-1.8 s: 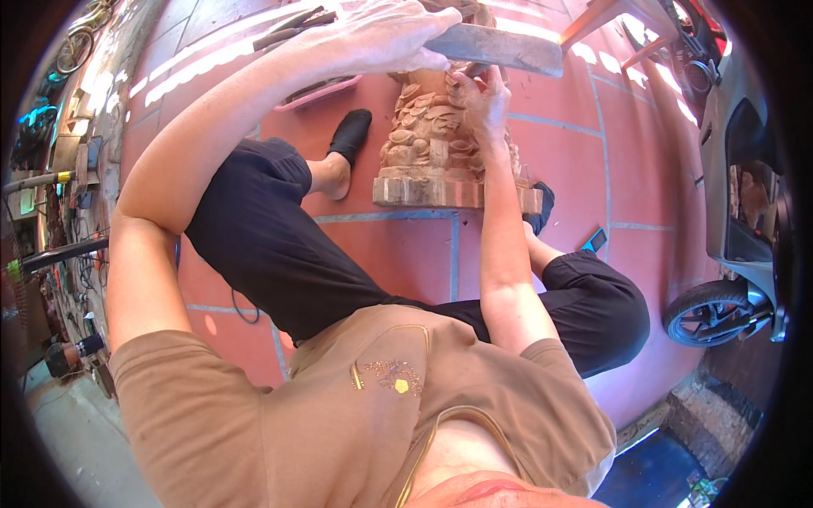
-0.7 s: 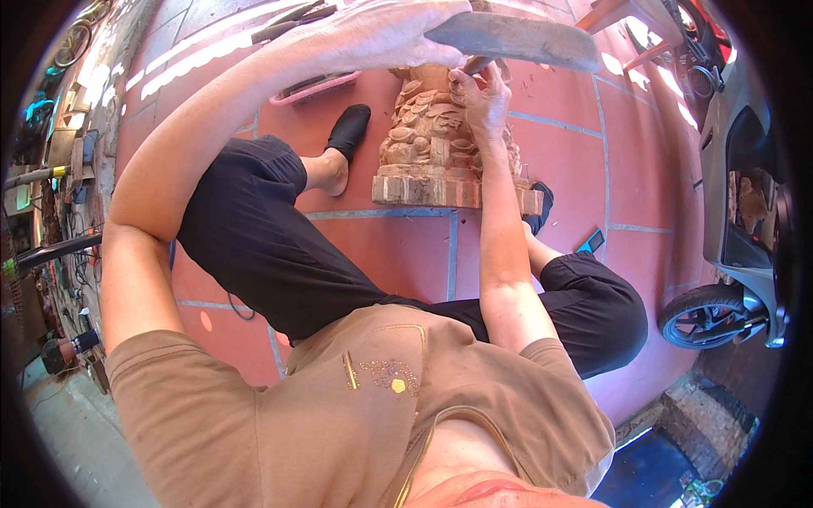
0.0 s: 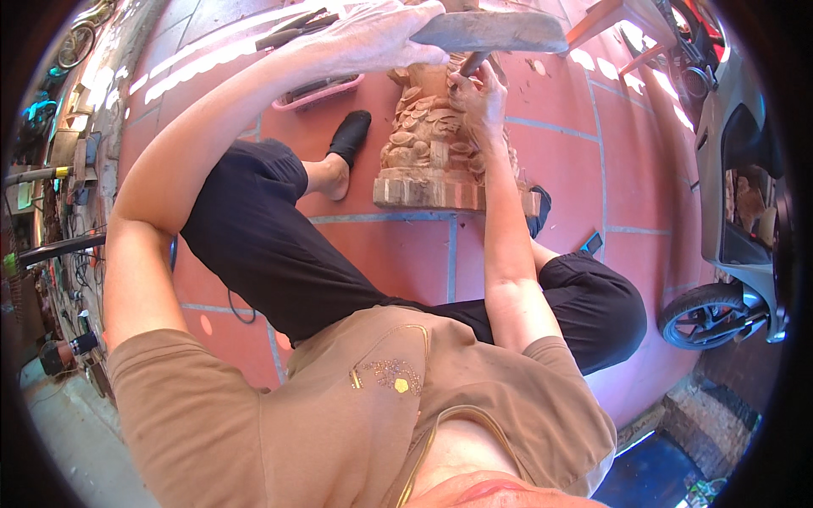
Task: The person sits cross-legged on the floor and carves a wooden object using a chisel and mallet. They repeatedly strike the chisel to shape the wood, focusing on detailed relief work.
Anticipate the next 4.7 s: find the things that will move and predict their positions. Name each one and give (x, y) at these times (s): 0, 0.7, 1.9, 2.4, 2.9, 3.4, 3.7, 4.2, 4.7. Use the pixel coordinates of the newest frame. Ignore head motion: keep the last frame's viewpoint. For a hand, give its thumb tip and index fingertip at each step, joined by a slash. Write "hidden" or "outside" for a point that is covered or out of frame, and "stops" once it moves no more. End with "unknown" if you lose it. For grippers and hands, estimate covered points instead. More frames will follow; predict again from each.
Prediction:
long flat wooden mallet: (438, 30) (440, 30) (420, 36) (355, 47) (355, 105) (352, 92) (362, 95) (358, 100) (376, 106)
wooden-handled carving chisel: (469, 67) (463, 67) (457, 66) (527, 81) (530, 87) (531, 91) (531, 97) (507, 76) (504, 74)
left hand: (439, 58)/(422, 23) (443, 58)/(425, 26) (419, 62)/(407, 35) (443, 14)/outside (385, 97)/(376, 91) (373, 91)/(371, 85) (384, 100)/(379, 89) (384, 113)/(372, 101) (401, 123)/(389, 109)
right hand: (452, 74)/(464, 67) (448, 72)/(462, 68) (444, 71)/(458, 60) (504, 75)/(514, 73) (507, 84)/(516, 78) (508, 90)/(519, 85) (512, 94)/(520, 89) (490, 79)/(498, 68) (482, 74)/(492, 69)

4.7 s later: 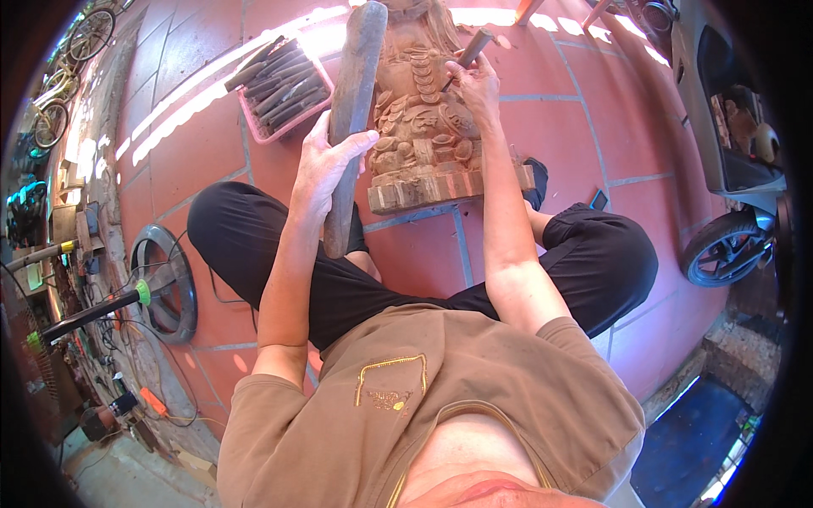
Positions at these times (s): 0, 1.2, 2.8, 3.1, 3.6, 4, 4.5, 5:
long flat wooden mallet: (349, 121) (354, 116) (386, 84) (384, 72) (406, 75) (404, 80) (404, 72) (413, 74)
wooden-handled carving chisel: (467, 57) (449, 51) (441, 61) (457, 54) (450, 60) stops
left hand: (376, 131)/(362, 120) (383, 131)/(368, 117) (403, 90)/(374, 60) (411, 89)/(384, 62) (428, 93)/(396, 54) (428, 96)/(397, 60) (432, 88)/(404, 54) (435, 91)/(402, 58)
right hand: (447, 63)/(455, 55) (443, 48)/(438, 38) (425, 65)/(425, 60) (445, 61)/(442, 58) stops

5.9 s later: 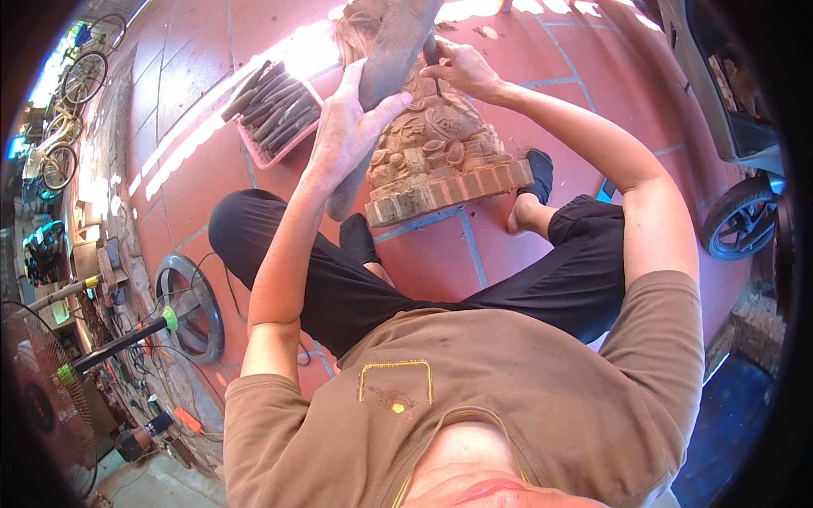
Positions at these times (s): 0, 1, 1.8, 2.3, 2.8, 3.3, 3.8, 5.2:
long flat wooden mallet: (379, 86) (369, 90) (364, 91) (377, 99) (370, 100) (383, 107) (382, 112) (369, 103)
wooden-handled carving chisel: (432, 61) (432, 63) (423, 70) (433, 72) (438, 80) (431, 84) (431, 81) (442, 88)
left hand: (407, 99)/(371, 65) (394, 100)/(369, 82) (393, 100)/(358, 73) (401, 110)/(373, 84) (397, 113)/(369, 85) (403, 121)/(372, 90) (403, 127)/(377, 99) (396, 117)/(364, 82)
right hand: (420, 70)/(426, 52) (428, 74)/(430, 60) (420, 86)/(423, 66) (427, 89)/(428, 72) (435, 99)/(434, 86) (429, 98)/(433, 82) (428, 97)/(433, 82) (436, 104)/(439, 87)

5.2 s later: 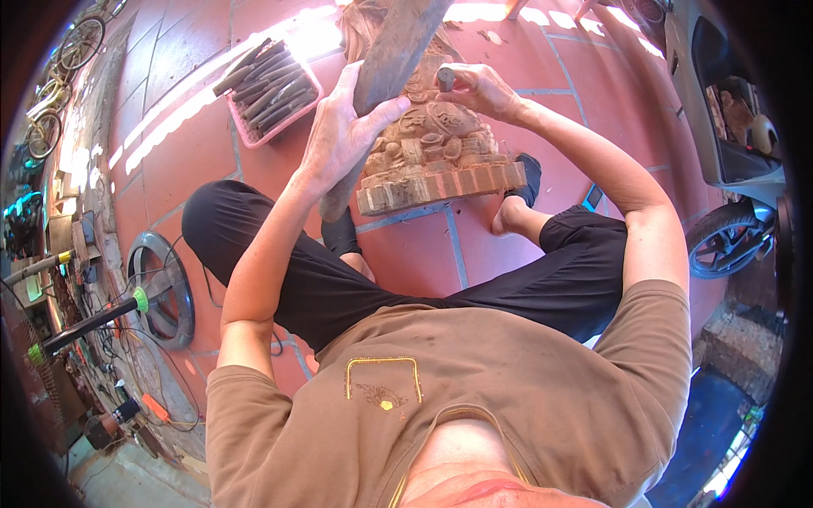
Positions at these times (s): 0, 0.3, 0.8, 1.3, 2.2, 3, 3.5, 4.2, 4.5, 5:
long flat wooden mallet: (379, 86) (400, 107) (395, 104) (386, 96) (398, 106) (387, 97) (387, 93) (390, 97) (381, 84) (390, 93)
wooden-handled carving chisel: (446, 83) (456, 88) (452, 77) (451, 61) (454, 79) (461, 73) (461, 66) (446, 72) (441, 67) (464, 64)
left hand: (407, 102)/(375, 65) (416, 128)/(391, 86) (412, 126)/(384, 89) (407, 116)/(378, 76) (414, 126)/(388, 87) (407, 116)/(382, 82) (410, 112)/(382, 76) (409, 112)/(383, 87) (405, 104)/(378, 79) (412, 111)/(387, 89)
right hand: (438, 98)/(443, 82) (434, 98)/(437, 84) (437, 90)/(443, 78) (446, 76)/(442, 65) (447, 87)/(444, 79) (454, 85)/(450, 76) (454, 80)/(450, 69) (440, 82)/(438, 66) (439, 80)/(438, 66) (455, 79)/(453, 66)

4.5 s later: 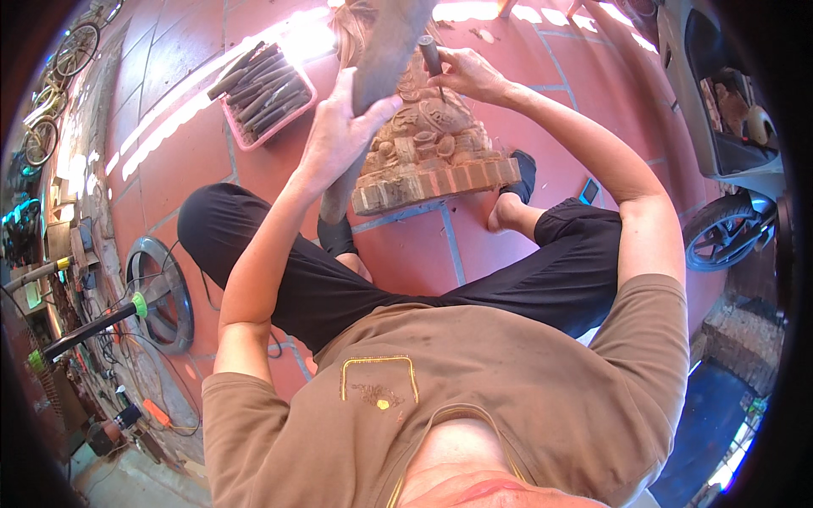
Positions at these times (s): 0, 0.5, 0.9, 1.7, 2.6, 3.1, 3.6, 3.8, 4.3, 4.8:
long flat wooden mallet: (373, 84) (383, 92) (385, 90) (391, 92) (394, 97) (396, 98) (408, 111) (412, 104) stops
wooden-handled carving chisel: (434, 66) (457, 63) (451, 72) (465, 76) (461, 71) (465, 76) (466, 84) (465, 81) (475, 77) (481, 80)
left hand: (398, 102)/(371, 79) (404, 110)/(380, 89) (410, 107)/(383, 78) (416, 109)/(389, 73) (417, 118)/(396, 90) (420, 120)/(395, 84) (426, 135)/(403, 95) (434, 129)/(406, 89) stops
right hand: (432, 80)/(431, 66) (448, 78)/(447, 66) (445, 86)/(443, 72) (457, 89)/(455, 78) (454, 85)/(450, 77) (458, 92)/(453, 84) (455, 90)/(457, 85) (453, 91)/(454, 86) (462, 93)/(460, 87) (467, 95)/(464, 87)

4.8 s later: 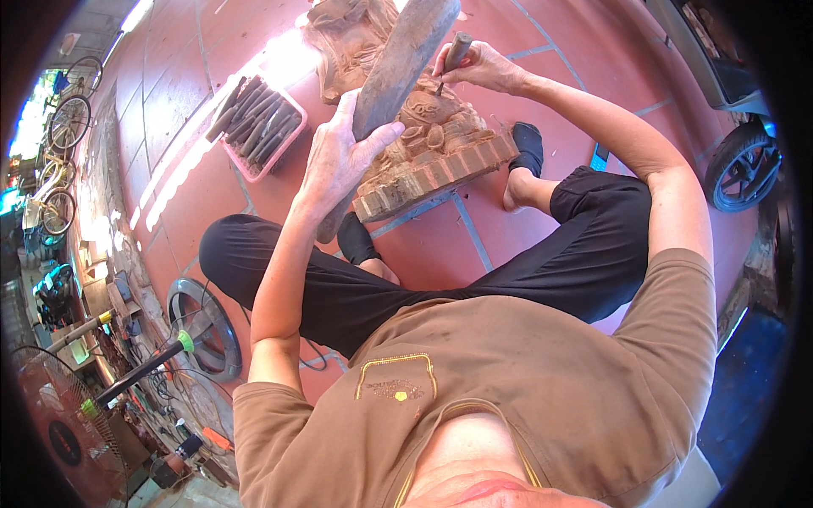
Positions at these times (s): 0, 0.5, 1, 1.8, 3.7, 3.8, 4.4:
long flat wooden mallet: (376, 107) (389, 105) (384, 103) (381, 106) (388, 106) (387, 105) (406, 107)
left hand: (401, 126)/(369, 93) (414, 122)/(382, 88) (409, 118)/(380, 92) (406, 121)/(376, 91) (414, 121)/(384, 90) (416, 120)/(385, 89) (425, 125)/(393, 96)

